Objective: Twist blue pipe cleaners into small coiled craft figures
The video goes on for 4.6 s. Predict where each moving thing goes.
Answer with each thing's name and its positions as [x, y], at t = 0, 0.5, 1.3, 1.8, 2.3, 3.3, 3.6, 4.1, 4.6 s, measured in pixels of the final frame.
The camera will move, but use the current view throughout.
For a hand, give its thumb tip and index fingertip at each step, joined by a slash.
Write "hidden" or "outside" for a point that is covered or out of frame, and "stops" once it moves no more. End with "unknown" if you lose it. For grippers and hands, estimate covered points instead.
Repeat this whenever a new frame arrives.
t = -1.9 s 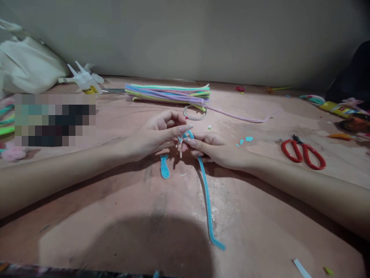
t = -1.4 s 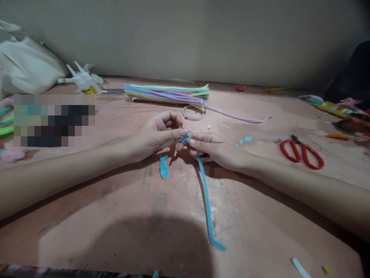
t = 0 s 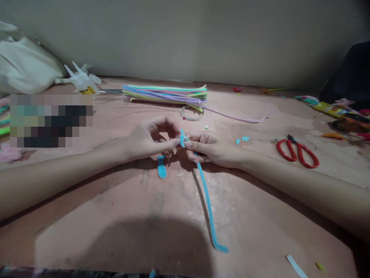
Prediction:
long blue pipe cleaner: [199, 164] [196, 159] [189, 160] [185, 156] [188, 159] [183, 169] [169, 166] [150, 174] [172, 143]
coiled blue pipe cleaner fish: [162, 168] [162, 168] [162, 168] [162, 168] [162, 168] [162, 168] [157, 174] [157, 176] [160, 149]
left hand: [185, 146]/[177, 136] [188, 141]/[179, 134] [180, 145]/[184, 142] [187, 137]/[185, 134] [186, 146]/[190, 148] [191, 162]/[183, 159] [194, 162]/[189, 158] [188, 160]/[189, 164] [189, 136]/[185, 150]
right hand: [180, 143]/[185, 153] [181, 139]/[178, 144] [173, 143]/[179, 140] [181, 130]/[181, 127] [179, 134]/[185, 131] [179, 150]/[188, 147] [180, 145]/[200, 154] [179, 151]/[192, 163] [185, 132]/[195, 152]

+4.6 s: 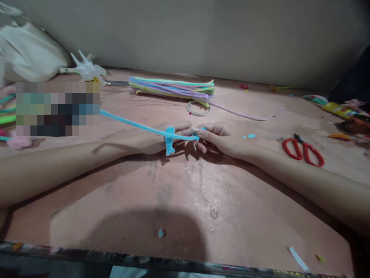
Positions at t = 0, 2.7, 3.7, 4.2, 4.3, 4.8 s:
long blue pipe cleaner: [179, 137] [175, 134] [176, 123] [179, 116] [179, 116] [187, 119]
coiled blue pipe cleaner fish: [169, 141] [167, 160] stops
left hand: [198, 130]/[192, 145] [195, 146]/[189, 148] [195, 128]/[183, 140] [197, 124]/[186, 133] [196, 125]/[186, 131] [187, 126]/[193, 107]
right hand: [194, 126]/[201, 147] [188, 137]/[201, 154] [188, 120]/[209, 142] [188, 132]/[190, 145] [188, 133]/[188, 145] [188, 130]/[187, 140]

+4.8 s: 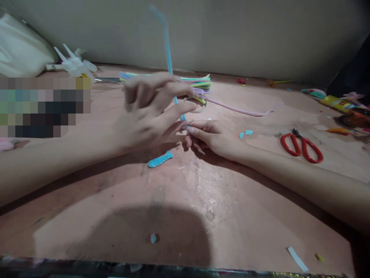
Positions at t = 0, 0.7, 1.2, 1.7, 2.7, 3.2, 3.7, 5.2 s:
long blue pipe cleaner: [182, 117] [187, 125] [189, 131] [189, 127] [186, 134] [186, 129] [187, 121] [188, 132]
left hand: [182, 123]/[187, 103] [184, 134]/[194, 127] [186, 138]/[194, 124] [178, 132]/[194, 116] [186, 130]/[177, 141] [187, 124]/[178, 135] unknown
right hand: [182, 128]/[181, 138] [183, 128]/[186, 142] [185, 128]/[180, 135] [182, 132]/[179, 137] [181, 134]/[179, 143] [184, 121]/[185, 138] [187, 121]/[186, 135] [183, 132]/[193, 137]

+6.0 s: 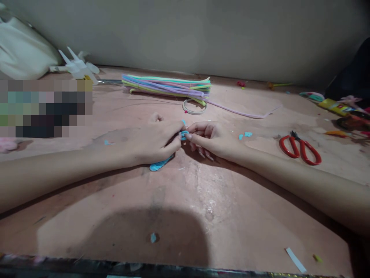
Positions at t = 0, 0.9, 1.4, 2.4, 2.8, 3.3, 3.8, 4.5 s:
long blue pipe cleaner: [184, 135] [184, 134] [185, 133] [177, 144] [178, 144] [180, 147] [179, 148] [183, 152]
coiled blue pipe cleaner fish: [160, 164] [160, 164] [160, 164] [166, 166] [171, 175] stops
right hand: [178, 136]/[184, 141] [180, 139]/[184, 140] [181, 131]/[191, 133] [188, 123]/[186, 122] [189, 119]/[188, 121] [190, 123]/[190, 124] [184, 121]/[191, 131] [179, 130]/[190, 142]

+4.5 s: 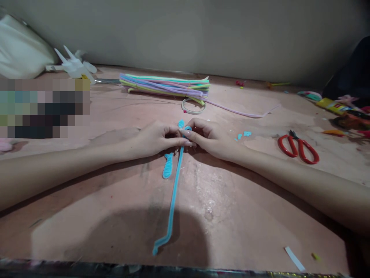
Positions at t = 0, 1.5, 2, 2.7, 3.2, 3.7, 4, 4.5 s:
long blue pipe cleaner: [182, 152] [192, 152] [195, 149] [178, 125] [183, 118] [175, 117] [176, 119] [181, 124]
left hand: [193, 143]/[183, 149] [195, 143]/[183, 152] [189, 146]/[184, 151] [187, 143]/[187, 137] [194, 127]/[190, 122] [191, 123]/[179, 121] [190, 124]/[177, 122] [185, 116]/[174, 105]
right hand: [178, 130]/[188, 142] [183, 120]/[194, 136] [185, 126]/[194, 137] [180, 139]/[186, 149] [181, 114]/[183, 139] [175, 131]/[183, 145] [174, 136]/[175, 148] [182, 120]/[191, 140]

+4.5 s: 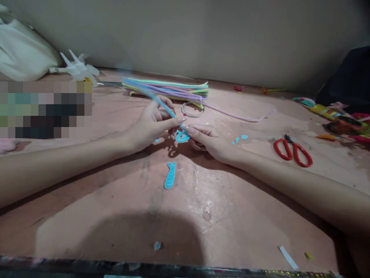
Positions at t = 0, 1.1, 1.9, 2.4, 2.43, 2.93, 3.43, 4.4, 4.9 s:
long blue pipe cleaner: [182, 127] [186, 122] [182, 129] [182, 132] [182, 132] [185, 133] [180, 139] [184, 129] [182, 127]
left hand: [185, 120]/[174, 109] [171, 142]/[175, 143] [166, 141]/[171, 148] [185, 123]/[178, 126] [185, 121]/[179, 125] [188, 121]/[191, 122] [179, 125]/[173, 133] [179, 133]/[175, 136] [168, 144]/[169, 149]
right hand: [182, 124]/[190, 142] [190, 109]/[200, 137] [183, 130]/[195, 143] [185, 128]/[190, 141] [185, 127]/[189, 140] [191, 123]/[188, 138] [184, 134]/[191, 149] [182, 134]/[184, 145] [186, 124]/[187, 137]

